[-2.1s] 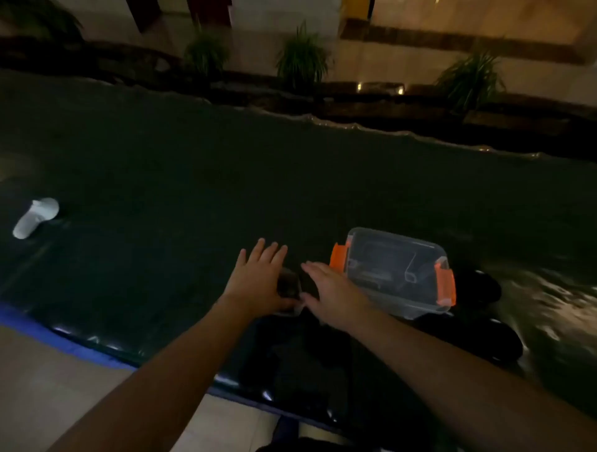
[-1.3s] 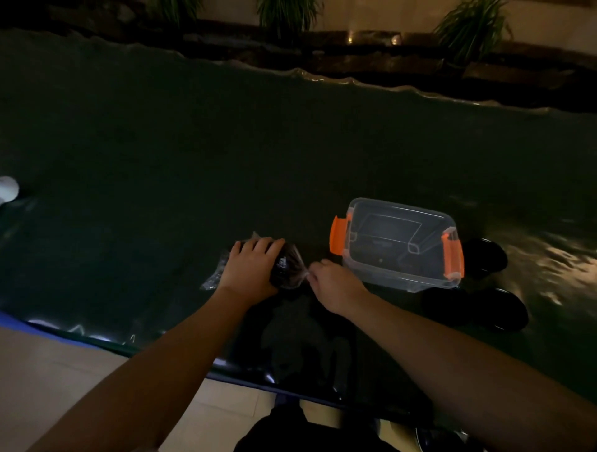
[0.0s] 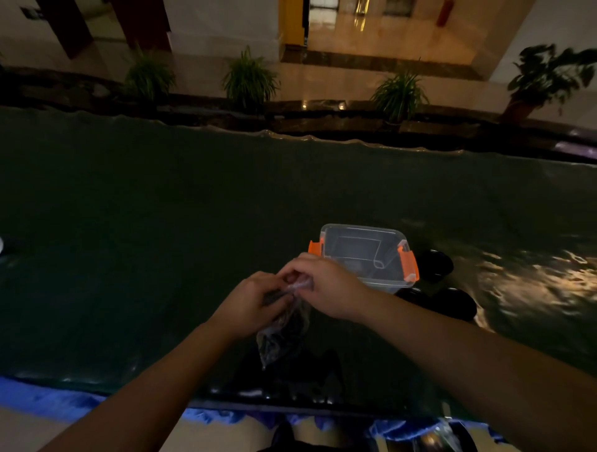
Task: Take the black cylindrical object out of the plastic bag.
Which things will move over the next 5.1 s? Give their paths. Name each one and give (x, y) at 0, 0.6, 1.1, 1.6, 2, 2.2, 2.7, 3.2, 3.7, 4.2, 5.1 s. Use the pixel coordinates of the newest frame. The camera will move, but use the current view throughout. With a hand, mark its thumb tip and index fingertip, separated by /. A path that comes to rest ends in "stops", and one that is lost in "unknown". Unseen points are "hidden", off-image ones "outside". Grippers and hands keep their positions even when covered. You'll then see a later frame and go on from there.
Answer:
clear plastic bag: (284, 324) (292, 334) (288, 334) (280, 325) (282, 330) (288, 334) (286, 343) (290, 333) (338, 323) (356, 321) (319, 330)
long black cylindrical stack of lids: (291, 319) (299, 330) (291, 337) (280, 326) (275, 319) (276, 327) (283, 331) (294, 319) (334, 323) (346, 327) (317, 335)
short black cylindrical stack of lids: (276, 343) (287, 359) (285, 366) (273, 355) (271, 354) (275, 360) (279, 365) (280, 353) (315, 319) (328, 322) (291, 340)
left hand: (290, 300)/(296, 291) (278, 289)/(285, 291) (276, 291)/(285, 284) (276, 287)/(267, 283) (269, 327)/(283, 267) (273, 344)/(285, 265) (278, 339)/(286, 255) (249, 327)/(248, 281) (318, 355)/(313, 297) (328, 357)/(332, 298) (293, 363)/(292, 309)
right hand: (290, 290)/(277, 276) (305, 290)/(298, 286) (307, 278)/(298, 275) (299, 283)/(291, 281) (307, 307)/(302, 288) (319, 315)/(308, 279) (298, 321)/(286, 310) (299, 339)/(293, 282) (338, 346)/(344, 289) (348, 342)/(349, 320) (305, 333)/(334, 310)

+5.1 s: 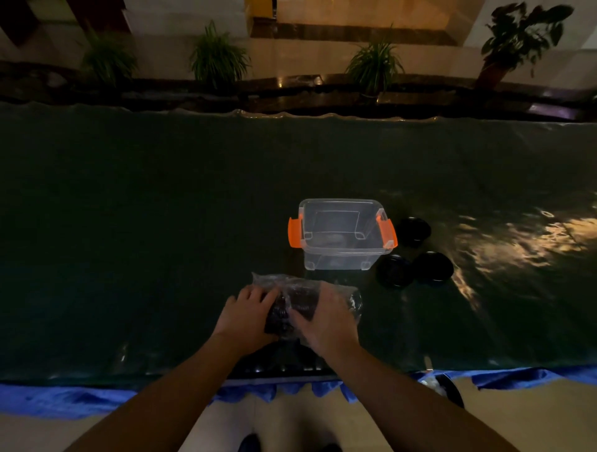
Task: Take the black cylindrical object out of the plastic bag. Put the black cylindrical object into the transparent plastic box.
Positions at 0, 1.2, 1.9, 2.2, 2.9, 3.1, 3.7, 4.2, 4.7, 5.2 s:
clear plastic bag: (304, 303) (296, 307) (296, 306) (297, 307) (298, 310) (297, 308) (297, 308) (297, 311) (297, 311) (303, 315)
long black cylindrical stack of lids: (302, 308) (291, 306) (295, 305) (296, 304) (296, 305) (291, 305) (293, 305) (296, 307) (354, 304) (358, 227)
short black cylindrical stack of lids: (278, 315) (267, 315) (270, 314) (269, 315) (268, 318) (266, 319) (268, 320) (270, 321) (277, 314) (276, 307)
left hand: (281, 336)/(276, 286) (254, 332)/(259, 287) (258, 333)/(276, 291) (259, 332)/(272, 290) (260, 333)/(271, 293) (262, 333)/(271, 295) (263, 333)/(274, 296) (259, 333)/(272, 295) (270, 333)/(271, 284) (283, 330)/(275, 268)
right hand: (290, 306)/(318, 282) (284, 301)/(302, 285) (278, 301)/(307, 283) (276, 309)/(309, 284) (268, 310)/(297, 295) (258, 312)/(299, 295) (260, 311)/(313, 291) (274, 319)/(320, 291) (329, 323)/(378, 278) (337, 251)/(383, 201)

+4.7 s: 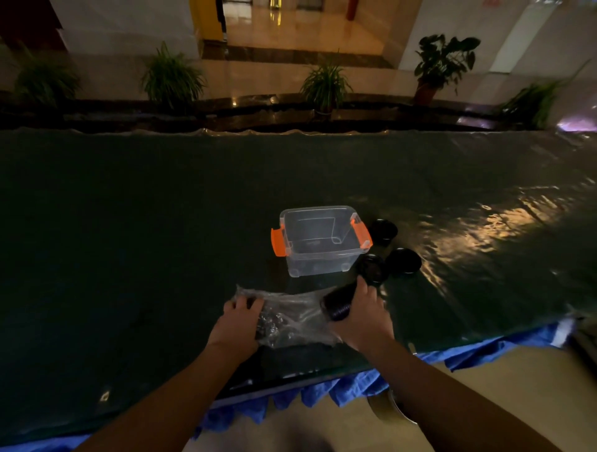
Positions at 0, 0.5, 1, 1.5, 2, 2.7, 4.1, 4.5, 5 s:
clear plastic bag: (290, 317) (298, 319) (305, 313) (305, 313) (305, 313) (305, 313) (285, 319) (285, 319) (288, 314)
long black cylindrical stack of lids: (343, 301) (341, 230) (316, 221) (307, 238) (299, 242) (301, 244) stops
short black cylindrical stack of lids: (268, 324) (267, 317) (255, 333) (255, 333) (255, 333) (255, 333) (246, 325) (250, 324) (258, 324)
left hand: (266, 342)/(261, 294) (280, 336)/(265, 277) (303, 287)/(270, 238) (299, 274)/(279, 232) (298, 278)/(278, 236) (295, 280)/(277, 235) (237, 353)/(222, 307) (237, 335)/(232, 321) (236, 339)/(237, 327)
right hand: (324, 322)/(362, 274) (324, 253)/(360, 204) (303, 241)/(332, 203) (294, 249)/(323, 224) (289, 259)/(317, 224) (300, 256)/(314, 219) (332, 316)/(329, 320) (290, 319)/(284, 307) (264, 311)/(261, 301)

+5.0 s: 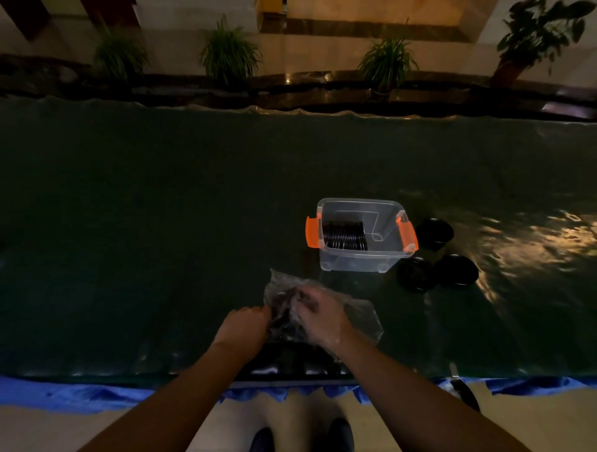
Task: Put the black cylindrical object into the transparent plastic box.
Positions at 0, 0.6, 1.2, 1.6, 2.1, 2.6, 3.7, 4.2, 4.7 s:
clear plastic bag: (319, 311) (324, 313) (324, 317) (327, 318) (322, 314) (302, 294) (286, 291) stops
short black cylindrical stack of lids: (287, 314) (293, 312) (299, 312) (306, 309) (319, 305) (356, 279) (387, 217) (378, 231) (373, 237)
left hand: (264, 326)/(266, 314) (274, 335)/(282, 311) (281, 337)/(284, 308) (286, 331)/(293, 320) (275, 323)/(280, 303) (259, 305)/(248, 301) (360, 257)/(336, 206) (355, 253)/(335, 208) (354, 253)/(332, 207)
right hand: (294, 304)/(293, 293) (300, 303)/(303, 300) (298, 316)/(298, 307) (290, 320)/(301, 307) (306, 323)/(318, 295) (344, 300)/(361, 272) (379, 230)/(400, 208) (365, 241)/(382, 224) (373, 252)/(374, 236)

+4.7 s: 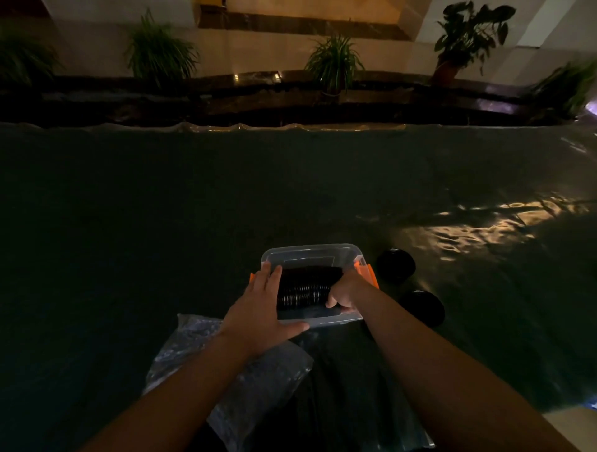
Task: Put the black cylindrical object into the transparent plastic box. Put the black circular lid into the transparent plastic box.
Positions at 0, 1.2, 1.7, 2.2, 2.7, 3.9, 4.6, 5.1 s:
black circular lid: (422, 308) (422, 308) (422, 308) (422, 308) (422, 308) (419, 309) (399, 256) (399, 276)
black circular lid: (396, 266) (396, 266) (396, 266) (396, 266) (396, 266) (396, 266) (396, 266) (399, 279)
black circular lid: (380, 325) (380, 325) (380, 325) (380, 325) (380, 325) (392, 316) (386, 311) (403, 299)
left hand: (308, 325)/(279, 263) (306, 327)/(277, 262) (304, 329)/(277, 260) (304, 329)/(274, 259) (307, 325)/(273, 255) (419, 347)/(405, 304) (404, 326)/(391, 293) (420, 315)/(403, 274)
right hand: (332, 307)/(332, 284) (328, 303)/(330, 281) (330, 307)/(330, 281) (329, 305)/(324, 278) (337, 301)/(341, 277) (423, 327)/(414, 283) (401, 275)/(395, 235) (408, 300)/(392, 252)

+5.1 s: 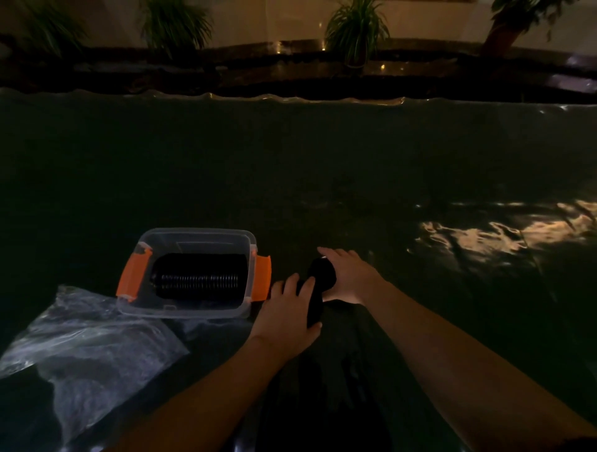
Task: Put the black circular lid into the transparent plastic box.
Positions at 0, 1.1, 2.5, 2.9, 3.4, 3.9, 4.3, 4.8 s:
black circular lid: (325, 274) (335, 280) (289, 252) (215, 259) (224, 260) hidden hidden hidden
black circular lid: (324, 278) (334, 282) (290, 253) (217, 260) (225, 261) hidden hidden hidden
black circular lid: (303, 302) (330, 284) (288, 255) (217, 261) (224, 261) hidden hidden hidden
left hand: (321, 323)/(313, 273) (326, 321)/(319, 252) (216, 298)/(237, 270) (214, 299)/(234, 273) (202, 298)/(224, 273) (184, 296)/(202, 274) (180, 293)/(195, 267) (148, 282)/(153, 238)
right hand: (319, 303)/(320, 246) (341, 301)/(339, 264) (268, 281)/(276, 257) (185, 277)/(198, 255) (212, 267)/(217, 260) (229, 260)/(235, 263) (219, 249)/(241, 257) (180, 266)/(219, 239)

